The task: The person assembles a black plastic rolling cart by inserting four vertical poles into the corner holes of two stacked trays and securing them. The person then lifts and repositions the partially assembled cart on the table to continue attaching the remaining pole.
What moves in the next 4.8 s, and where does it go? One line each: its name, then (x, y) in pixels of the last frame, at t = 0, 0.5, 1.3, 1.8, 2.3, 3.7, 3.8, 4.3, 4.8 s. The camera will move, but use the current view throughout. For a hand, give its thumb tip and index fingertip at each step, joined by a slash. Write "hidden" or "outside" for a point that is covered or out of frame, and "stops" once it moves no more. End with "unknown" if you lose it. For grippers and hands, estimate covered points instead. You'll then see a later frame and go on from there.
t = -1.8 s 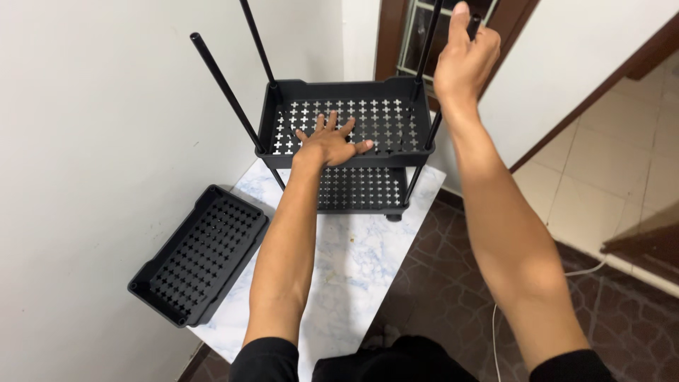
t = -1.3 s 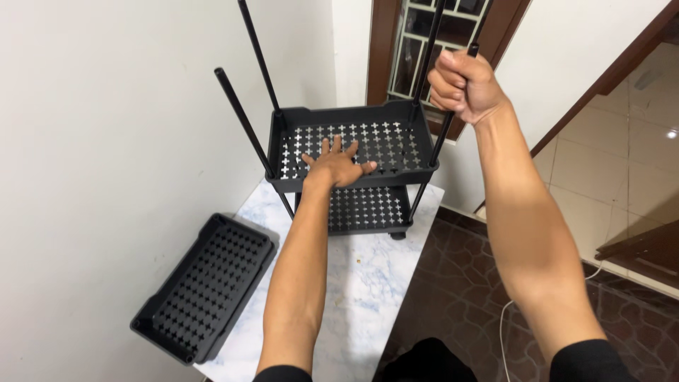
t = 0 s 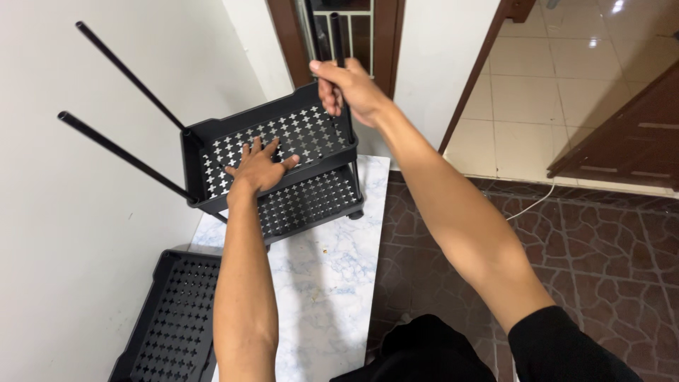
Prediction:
black plastic pole: (343, 81) (342, 86) (338, 85) (341, 88) (334, 85) (331, 81) (331, 87) (326, 89) (318, 94)
right hand: (318, 65)/(335, 92) (316, 56)/(333, 90) (318, 38)/(322, 76) (325, 46)/(330, 83) (304, 68)/(333, 93) (291, 20)/(312, 45) (288, 29)/(324, 55) (288, 38)/(314, 58) (300, 58)/(311, 92)

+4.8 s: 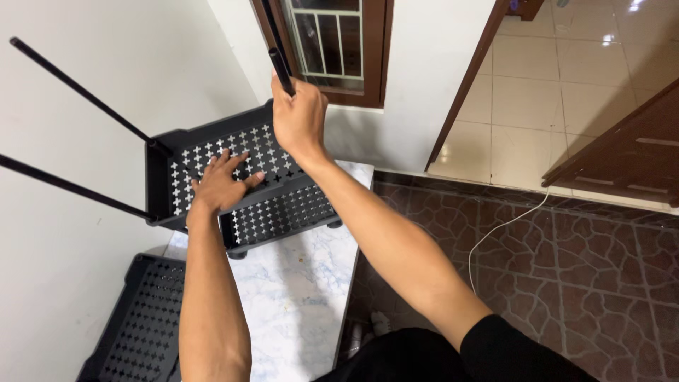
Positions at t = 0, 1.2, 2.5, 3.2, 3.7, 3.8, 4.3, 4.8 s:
left hand: (266, 178)/(246, 154) (259, 176)/(243, 155) (223, 144)/(218, 134) (321, 90)/(284, 117) (313, 70)/(293, 94) (311, 81)/(279, 107) (317, 82)/(297, 109) (321, 103)/(299, 107)
right hand: (276, 74)/(286, 110) (269, 105)/(302, 128) (309, 106)/(317, 113) (304, 121)/(302, 132) (295, 123)/(292, 118) (303, 117)/(305, 120) (306, 124)/(290, 115) (299, 122)/(283, 114)

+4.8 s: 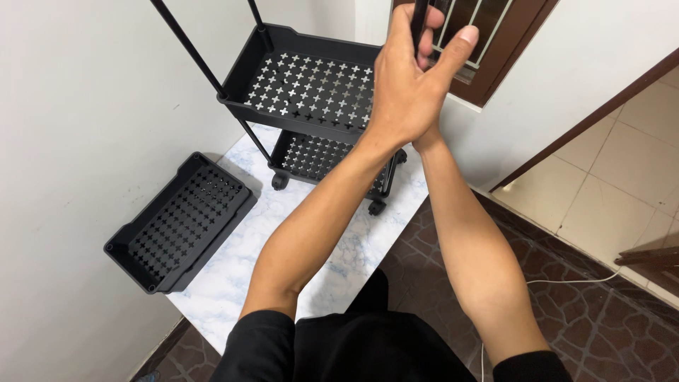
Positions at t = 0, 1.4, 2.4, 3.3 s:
black plastic pole: (411, 66) (407, 61) (402, 55) (404, 45)
left hand: (463, 39)/(432, 38) (458, 42)/(426, 61) (446, 59)/(398, 71) (447, 23)/(408, 44)
right hand: (407, 66)/(392, 54) (415, 66)/(399, 52) (413, 62)/(407, 69) (411, 64)/(411, 75)

